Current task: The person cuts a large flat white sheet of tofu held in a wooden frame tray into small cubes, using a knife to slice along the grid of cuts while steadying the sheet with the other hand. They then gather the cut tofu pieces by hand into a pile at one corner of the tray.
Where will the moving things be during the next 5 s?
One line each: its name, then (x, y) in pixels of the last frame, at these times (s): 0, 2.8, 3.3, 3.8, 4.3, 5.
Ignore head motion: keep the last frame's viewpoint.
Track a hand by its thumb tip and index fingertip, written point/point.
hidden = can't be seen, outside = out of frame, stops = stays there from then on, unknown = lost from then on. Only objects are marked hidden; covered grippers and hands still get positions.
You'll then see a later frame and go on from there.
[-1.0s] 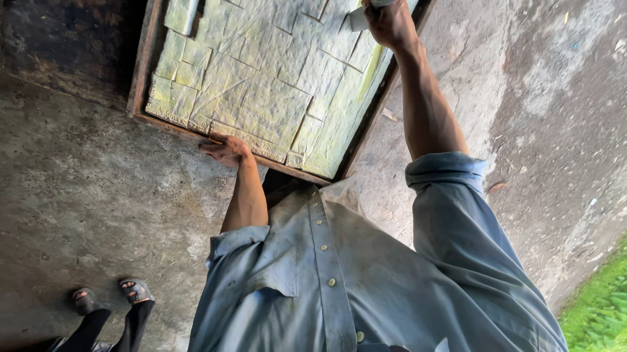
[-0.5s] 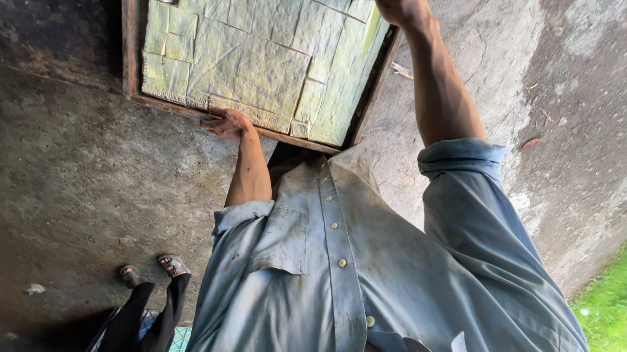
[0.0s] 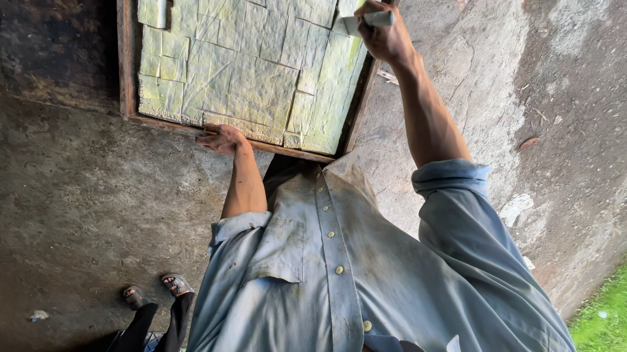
metal knife: hidden hidden hidden hidden outside (352, 40)
left hand: (192, 149)/(178, 131) (206, 124)/(201, 136) (198, 122)/(194, 134) (192, 119)/(187, 133) (188, 119)/(180, 135) (185, 120)/(178, 130)

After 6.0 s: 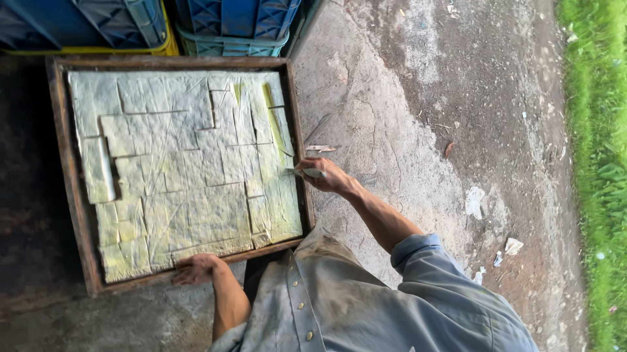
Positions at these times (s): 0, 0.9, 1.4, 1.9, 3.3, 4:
metal knife: (307, 172) hidden hidden hidden (233, 130) (273, 152)
left hand: (184, 284)/(161, 281) (195, 262)/(173, 269) (198, 261)/(185, 270) (192, 260)/(177, 268) (175, 263)/(166, 281) (178, 261)/(180, 274)

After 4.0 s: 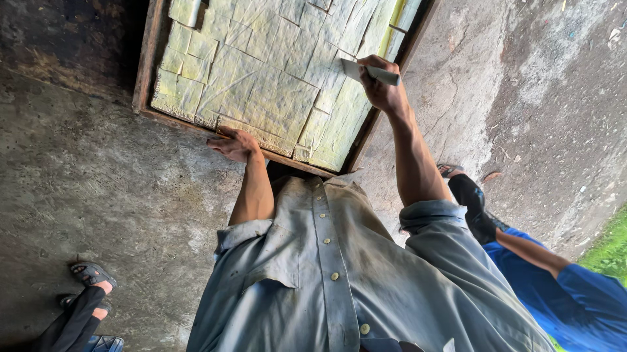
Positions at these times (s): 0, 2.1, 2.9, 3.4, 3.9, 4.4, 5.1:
metal knife: (366, 71) hidden (325, 164) (263, 192) (254, 208) (255, 148) (237, 67)
left hand: (213, 123)/(208, 136) (170, 80)/(139, 64) (143, 52)/(121, 41) unknown

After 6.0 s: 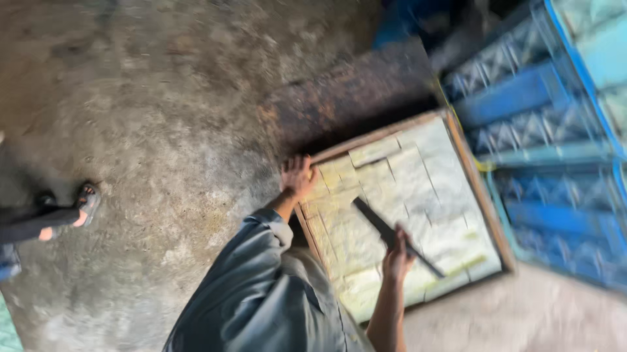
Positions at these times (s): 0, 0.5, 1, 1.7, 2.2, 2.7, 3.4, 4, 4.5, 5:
metal knife: (394, 238) (486, 199) (475, 145) (468, 157) (458, 182) (444, 210) (423, 244) (411, 276) (397, 297) (385, 318)
left hand: (315, 169)/(307, 158) (310, 172)/(302, 160) (309, 174)/(301, 163) (310, 173)/(301, 160) (310, 171)/(302, 159) (309, 170)/(300, 159) (306, 167)/(299, 157) (304, 166)/(297, 155) stops
right hand: (403, 233)/(402, 227) (487, 188)/(490, 190) (480, 132)/(484, 134) (468, 145)/(470, 148) (457, 177)/(458, 175) (442, 205)/(442, 204) (420, 238)/(421, 237) (410, 270)/(410, 268) (396, 292)/(398, 289) (384, 312)/(385, 310)

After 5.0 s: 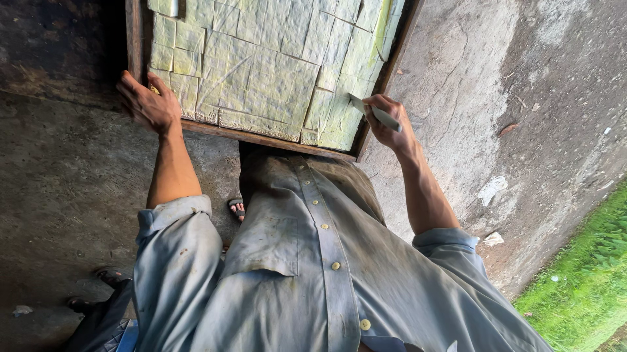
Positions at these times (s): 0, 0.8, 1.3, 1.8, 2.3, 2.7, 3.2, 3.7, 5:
metal knife: (370, 110) outside outside outside outside outside outside outside (350, 89)
left hand: (150, 74)/(127, 72) (157, 76)/(135, 74) (164, 77)/(136, 72) (165, 77)/(136, 72) (163, 76)/(137, 73) (160, 75)/(136, 72) (159, 76)/(136, 73) (155, 79)/(133, 76) (233, 85)/(222, 71)
right hand: (365, 107)/(365, 105) outside unknown

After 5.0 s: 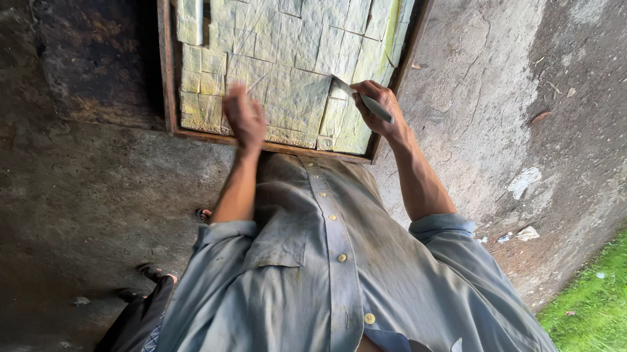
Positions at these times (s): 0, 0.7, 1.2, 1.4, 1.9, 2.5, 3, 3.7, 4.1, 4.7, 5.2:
metal knife: (361, 98) (368, 117) (375, 133) (379, 142) (389, 151) hidden hidden outside outside outside (307, 30)
left hand: (254, 98)/(245, 87) (332, 124)/(335, 105) (342, 142)/(347, 130) (346, 150)/(350, 141) (340, 147)/(339, 145) outside outside outside (264, 16)/outside (280, 49)/(278, 17) (290, 71)/(290, 43)
right hand: (354, 94)/(353, 88) (365, 116)/(363, 108) (373, 130)/(370, 124) (377, 141)/(374, 135) (388, 148)/(385, 146) unknown

